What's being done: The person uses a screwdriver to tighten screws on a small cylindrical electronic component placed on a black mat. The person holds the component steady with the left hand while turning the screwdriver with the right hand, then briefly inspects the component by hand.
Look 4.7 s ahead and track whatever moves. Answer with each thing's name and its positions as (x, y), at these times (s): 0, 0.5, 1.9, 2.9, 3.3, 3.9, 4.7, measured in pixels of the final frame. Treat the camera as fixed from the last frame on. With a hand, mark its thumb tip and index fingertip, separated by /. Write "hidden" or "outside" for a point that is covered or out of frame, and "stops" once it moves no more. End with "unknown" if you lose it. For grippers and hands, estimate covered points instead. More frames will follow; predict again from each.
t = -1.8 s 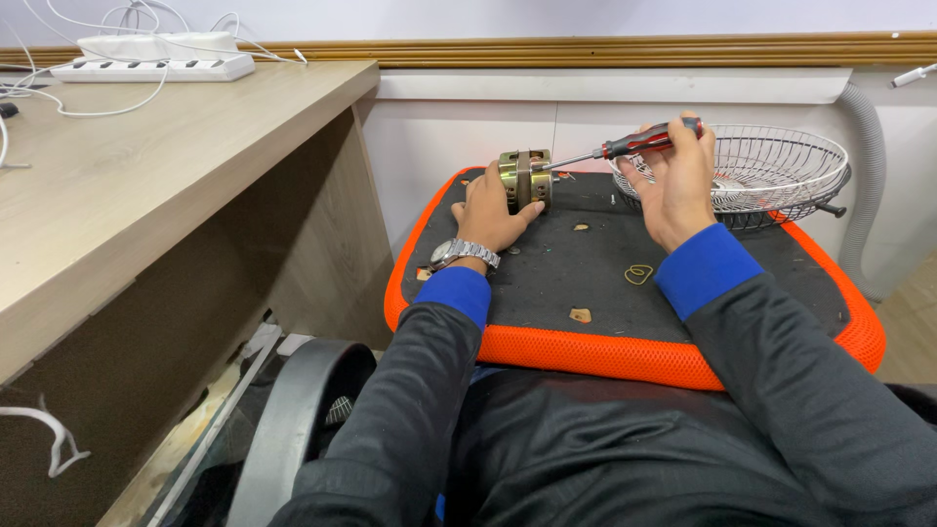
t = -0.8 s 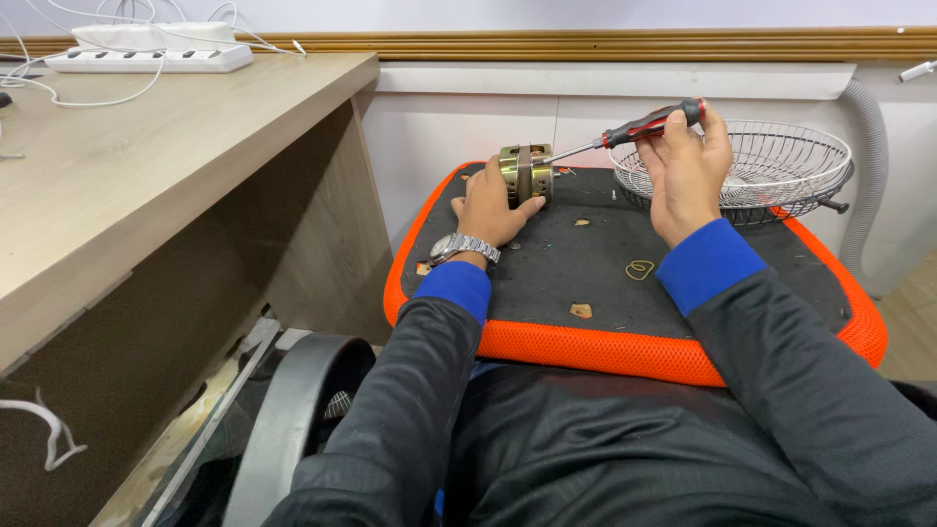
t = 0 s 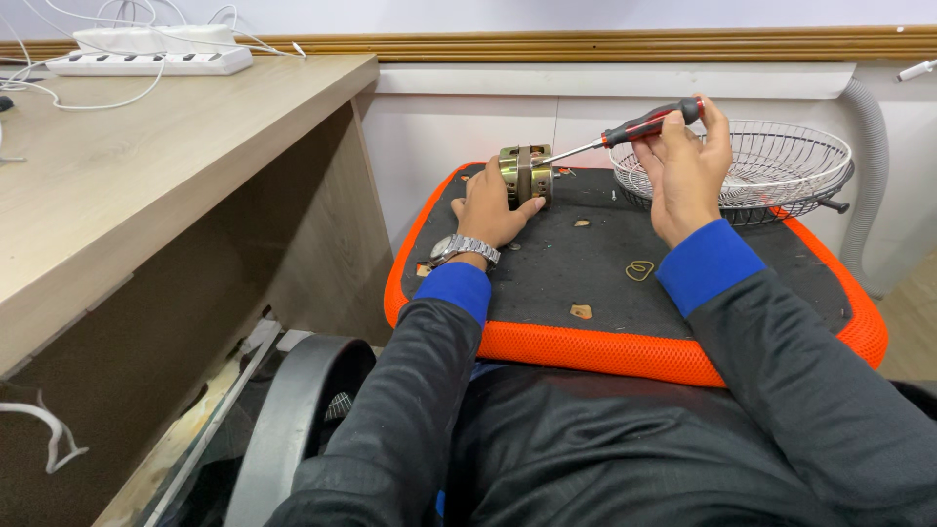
right hand: (675, 108)/(693, 88) (674, 124)/(684, 104) (709, 108)/(691, 99) (674, 112)/(687, 94) (667, 114)/(691, 91) (675, 119)/(681, 111) (669, 118)/(690, 102)

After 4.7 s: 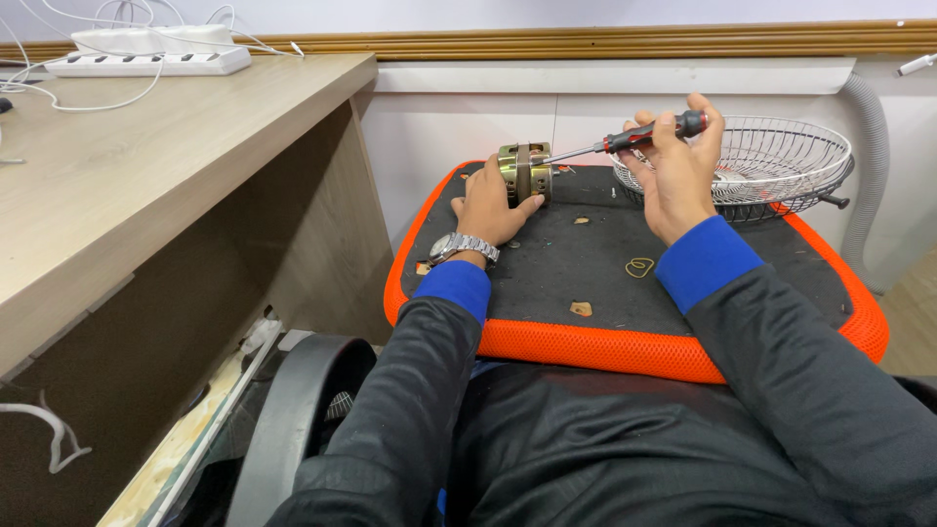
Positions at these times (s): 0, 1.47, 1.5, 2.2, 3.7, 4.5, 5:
red and black screwdriver: (625, 141) (601, 235) stops
right hand: (668, 115)/(690, 98) (560, 192)/(552, 173) (559, 193)/(551, 172) (544, 210)/(537, 163) (547, 191)/(547, 159) (549, 180)/(545, 159) (540, 175)/(559, 160)

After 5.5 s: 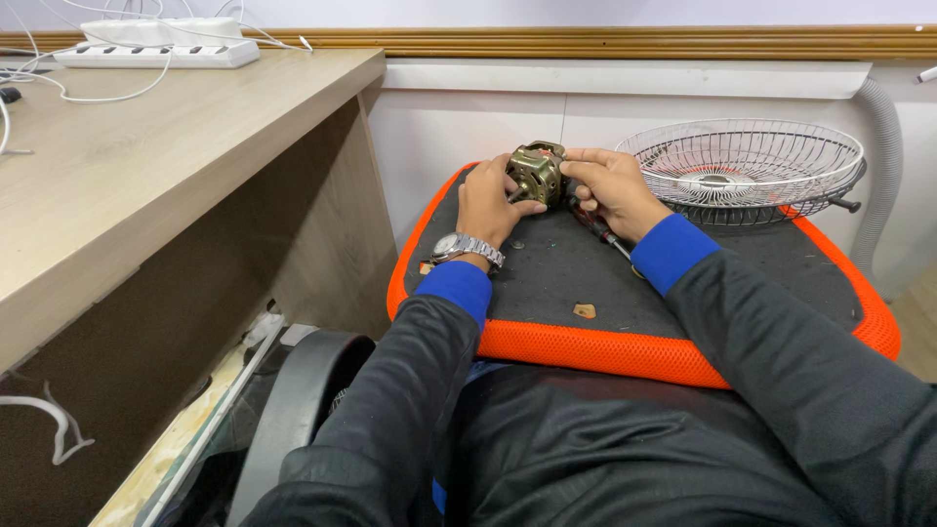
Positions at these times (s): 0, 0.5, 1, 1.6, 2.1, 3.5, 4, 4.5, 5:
brass-colored cylindrical fan motor: (537, 173) (541, 175) (542, 175) (541, 175) (499, 173) (491, 175) (501, 173) (514, 175) (524, 171)
left hand: (540, 209)/(513, 161) (541, 192)/(520, 153) (534, 183)/(516, 153) (530, 180)/(513, 152) (466, 168)/(466, 160) (459, 172)/(458, 158) (466, 177)/(466, 159) (498, 180)/(484, 165) (534, 181)/(536, 159)
right hand: (564, 166)/(561, 156) (561, 173)/(568, 160) (574, 168)/(563, 162) (572, 170)/(571, 156) (568, 186)/(575, 169) (554, 221)/(543, 214) (537, 190)/(545, 189) (542, 171)/(548, 168) (539, 168)/(545, 167)

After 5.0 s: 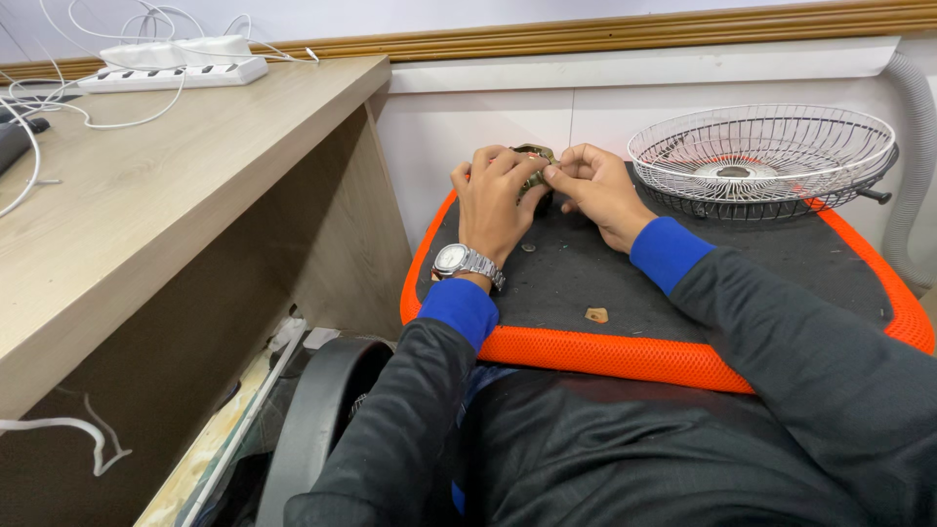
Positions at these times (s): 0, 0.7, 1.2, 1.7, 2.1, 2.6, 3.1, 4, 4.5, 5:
left hand: (544, 185)/(545, 164) (539, 180)/(539, 170) (540, 205)/(536, 195) (522, 186)/(516, 182) (508, 169)/(508, 179) (511, 171)/(503, 183) stops
right hand: (548, 171)/(555, 170) (553, 174)/(556, 166) (567, 199)/(586, 172) (560, 206)/(553, 162) (549, 217)/(556, 141) (561, 181)/(562, 153) (574, 169)/(598, 162) (580, 176)/(608, 165) (596, 176)/(620, 203) (604, 186)/(588, 185)

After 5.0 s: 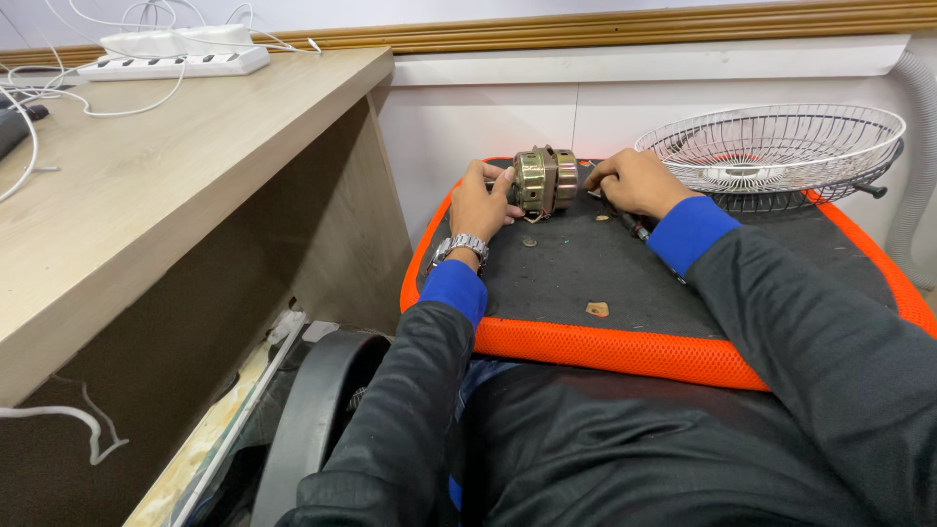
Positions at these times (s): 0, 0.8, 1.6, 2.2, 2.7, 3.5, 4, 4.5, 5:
small silver screw: (594, 193) (585, 158) (578, 152) (570, 166) (568, 164) hidden hidden hidden hidden
left hand: (511, 171)/(501, 180) (504, 165)/(493, 170) (525, 166)/(522, 160) (536, 169)/(533, 166) (530, 168)/(528, 166) (522, 164)/(519, 158) stops
right hand: (605, 183)/(588, 182) (591, 152)/(596, 146) (588, 154)/(589, 151) (581, 171)/(581, 159) (579, 166)/(576, 154) (568, 165)/(563, 171) (547, 213)/(561, 164) (541, 211)/(559, 144) (551, 208)/(566, 140)

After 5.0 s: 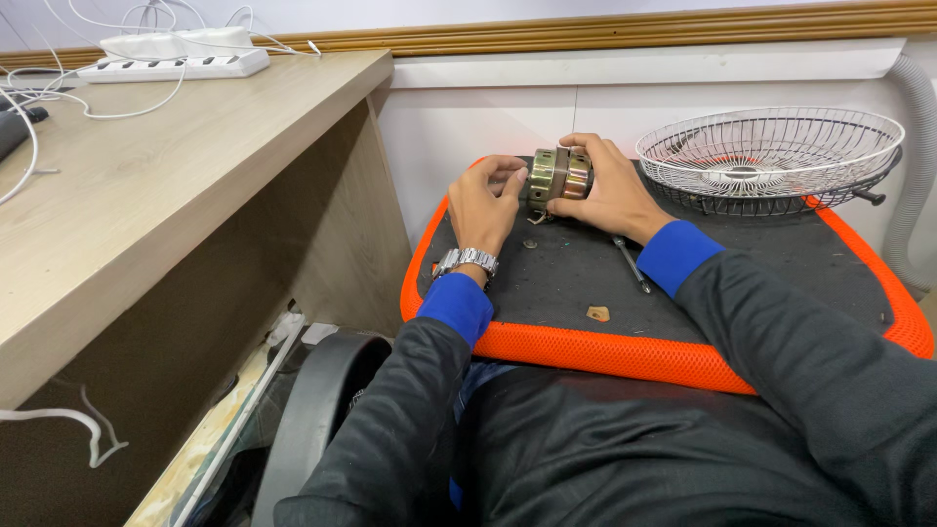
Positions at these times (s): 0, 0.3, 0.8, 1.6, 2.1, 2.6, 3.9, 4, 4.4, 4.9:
left hand: (522, 170)/(519, 164) (523, 172)/(526, 163) (537, 169)/(536, 160) (546, 167)/(543, 161) (537, 170)/(532, 172) (529, 155)/(524, 156) (539, 163)/(533, 151) (536, 166)/(531, 155) (535, 168)/(539, 163) (532, 172)/(538, 153)
right hand: (551, 210)/(566, 143) (562, 204)/(575, 141) (583, 183)/(588, 170) (580, 185)/(581, 168) (580, 185)/(579, 169) (563, 199)/(580, 169) (563, 181)/(577, 169) (564, 183)/(578, 169) (565, 183)/(575, 168) (567, 171)/(576, 165)

